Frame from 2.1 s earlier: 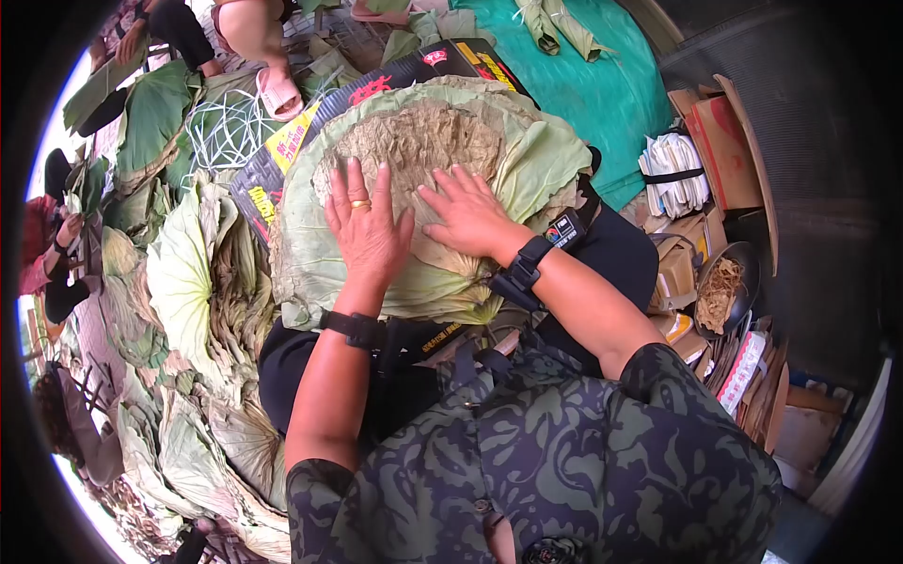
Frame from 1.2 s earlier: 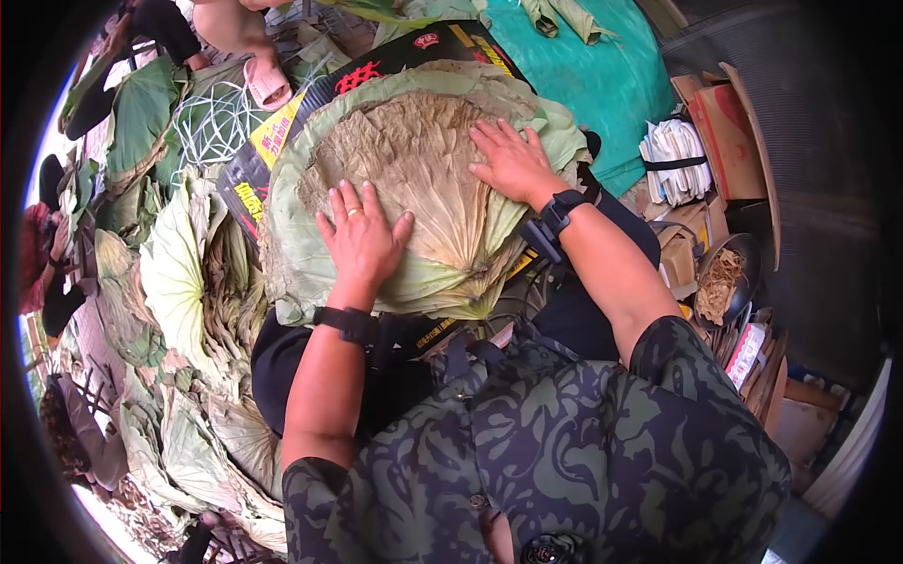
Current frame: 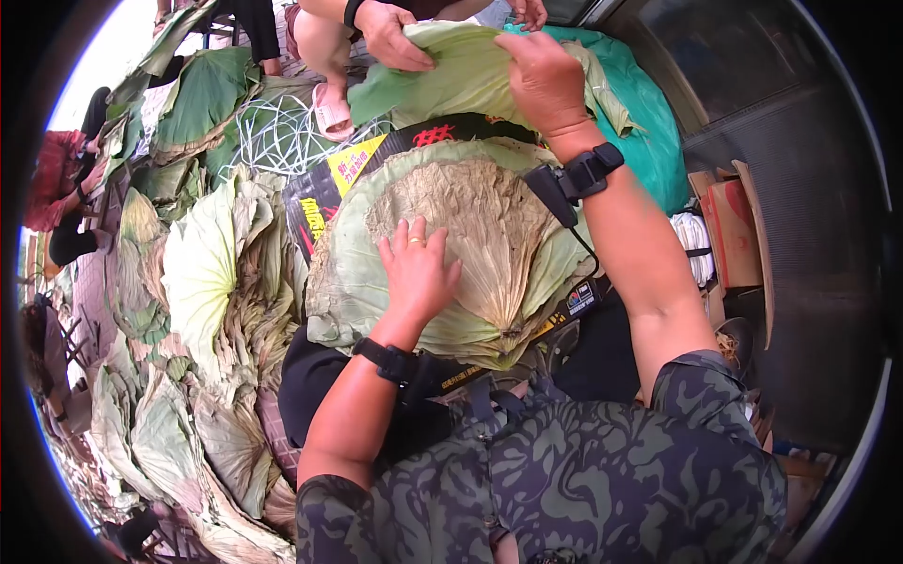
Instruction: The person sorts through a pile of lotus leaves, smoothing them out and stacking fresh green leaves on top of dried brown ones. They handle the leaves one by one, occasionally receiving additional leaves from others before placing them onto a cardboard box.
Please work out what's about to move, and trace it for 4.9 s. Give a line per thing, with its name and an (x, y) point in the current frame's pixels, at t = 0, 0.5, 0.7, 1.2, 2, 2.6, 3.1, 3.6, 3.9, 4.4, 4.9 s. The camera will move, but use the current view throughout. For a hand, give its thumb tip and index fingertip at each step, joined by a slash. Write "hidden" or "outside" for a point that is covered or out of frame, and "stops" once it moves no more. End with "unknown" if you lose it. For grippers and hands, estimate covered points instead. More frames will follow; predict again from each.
large pale green lotus leaf: (451, 73) (551, 103) (488, 173) (476, 225) (457, 227) (484, 227) (478, 225) (485, 228) (481, 229) (468, 230) (468, 228)
left hand: (452, 263)/(439, 229) (479, 275)/(468, 251) (433, 234)/(462, 224) (420, 268)/(413, 259) (324, 216)/(342, 204) (279, 230)/(302, 217) (454, 262)/(450, 244) (454, 267)/(451, 251) (457, 278)/(453, 256) (456, 296)/(453, 259) (460, 300)/(460, 256)
right hand: (512, 57)/(495, 42) (703, 165)/(704, 143) (574, 279)/(582, 257) (529, 333)/(533, 312) (470, 309)/(466, 267) (512, 260)/(516, 232) (605, 199)/(617, 190) (624, 190)/(622, 187) (582, 213)/(598, 192) (558, 220)/(570, 200) (560, 225)/(574, 226)

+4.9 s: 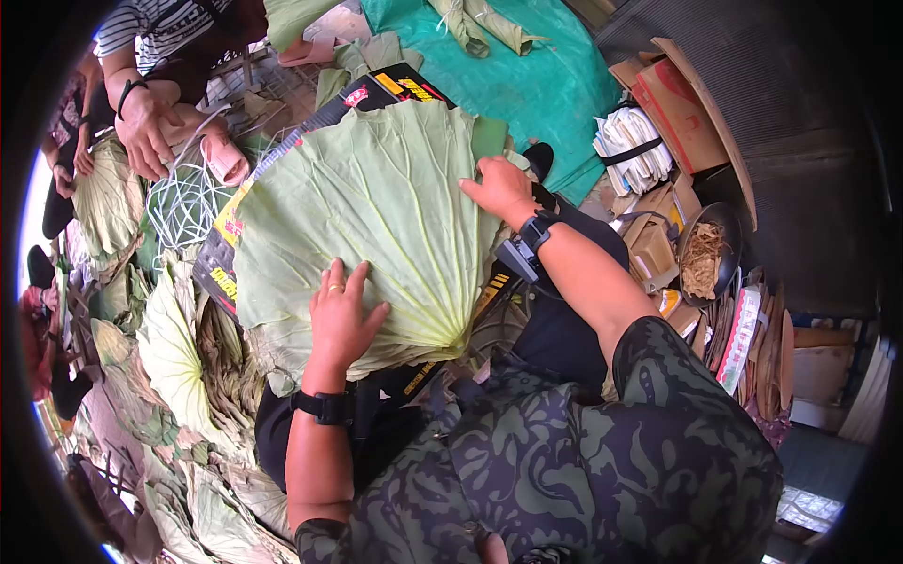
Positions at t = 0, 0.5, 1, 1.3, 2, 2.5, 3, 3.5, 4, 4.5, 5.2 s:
large pale green lotus leaf: (364, 228) (365, 232) (366, 232) (367, 235) (357, 239) (359, 246) (365, 239) (419, 221) stops
small green leaf scrap: (490, 137) (491, 137) (493, 137) (592, 133) hidden hidden hidden (593, 214) stops
right hand: (464, 181)/(483, 174) (479, 187)/(485, 173) (507, 168)/(509, 165) (621, 155)/(621, 153) (445, 240)/(436, 203) (424, 280)/(413, 240) unknown

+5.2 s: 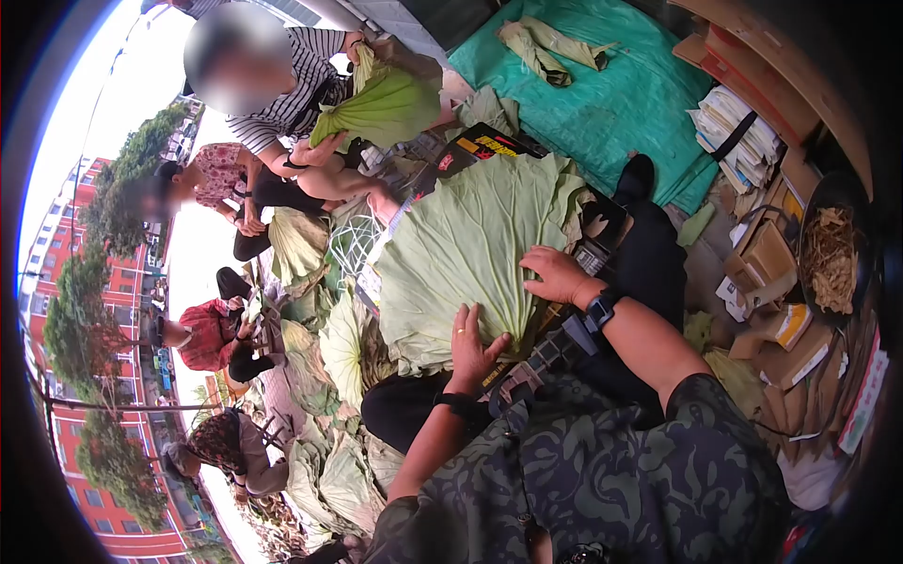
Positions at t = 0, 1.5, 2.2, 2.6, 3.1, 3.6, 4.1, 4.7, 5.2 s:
green lotus leaf with a brown patch: (384, 110) (384, 110) (389, 176) (409, 183) (375, 147) (476, 255) (478, 241) (479, 250) (471, 259)
left hand: (506, 338)/(473, 305) (462, 275)/(446, 268) (379, 207)/(389, 215) (385, 220)/(394, 216) (326, 257)/(327, 247) (464, 342)/(461, 324) (450, 335)/(444, 313) (473, 335)/(462, 313) (478, 346)/(468, 327)
right hand: (527, 283)/(524, 266) (523, 280)/(525, 268) (522, 280)/(522, 265) (517, 274)/(522, 264) (521, 278)/(522, 261) (532, 293)/(520, 279) (521, 256)/(523, 242) (569, 236)/(579, 217) (490, 319)/(482, 289)

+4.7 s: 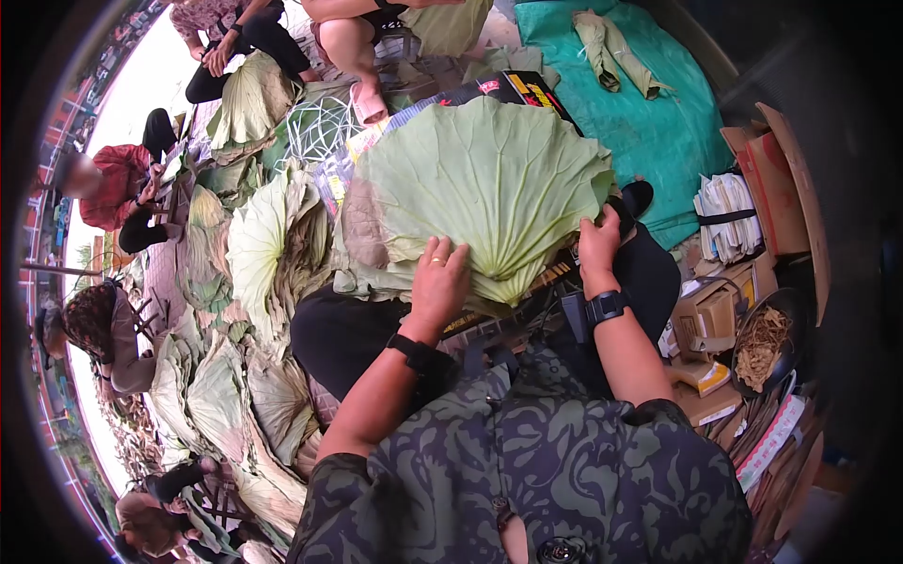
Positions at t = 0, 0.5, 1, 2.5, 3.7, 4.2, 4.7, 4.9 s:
left hand: (464, 272)/(463, 244) (464, 287)/(462, 261) (368, 243)/(349, 239) (365, 238)/(357, 234) (371, 243)/(351, 238) (360, 242)/(339, 236) stops
right hand: (585, 217)/(600, 206) (488, 262)/(493, 228) stops

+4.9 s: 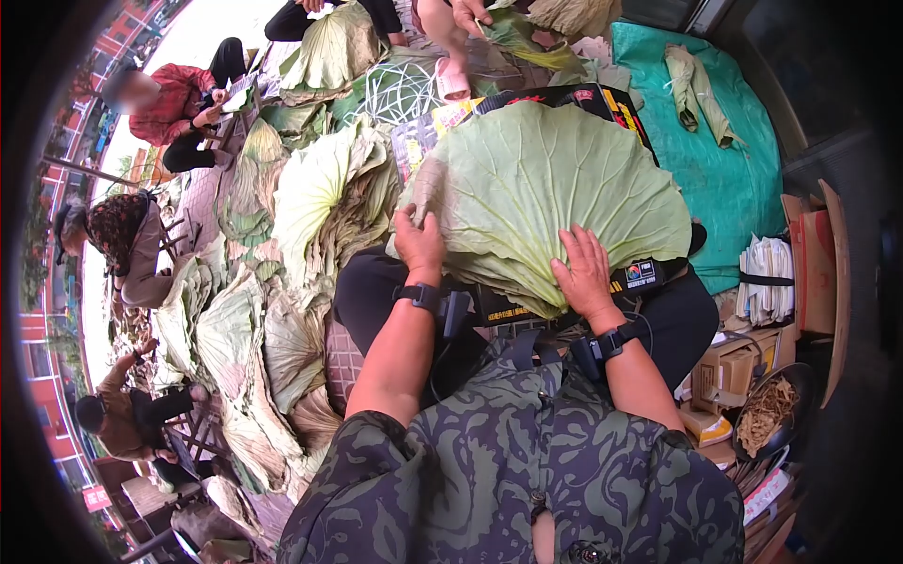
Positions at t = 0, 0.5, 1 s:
left hand: (432, 215)/(412, 205) (439, 221)/(420, 201) (417, 221)/(390, 195)

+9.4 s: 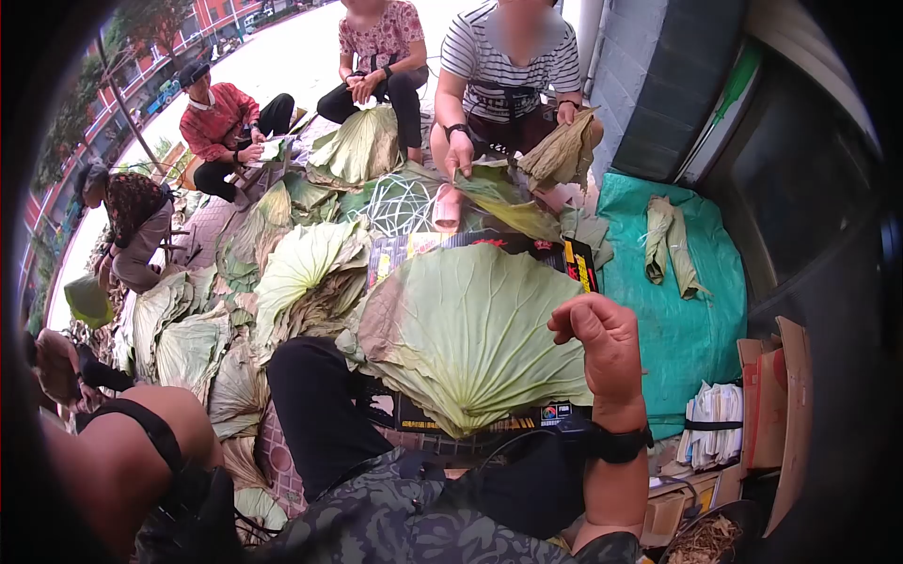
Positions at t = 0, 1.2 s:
right hand: (583, 305)/(558, 315) (570, 293)/(548, 296)

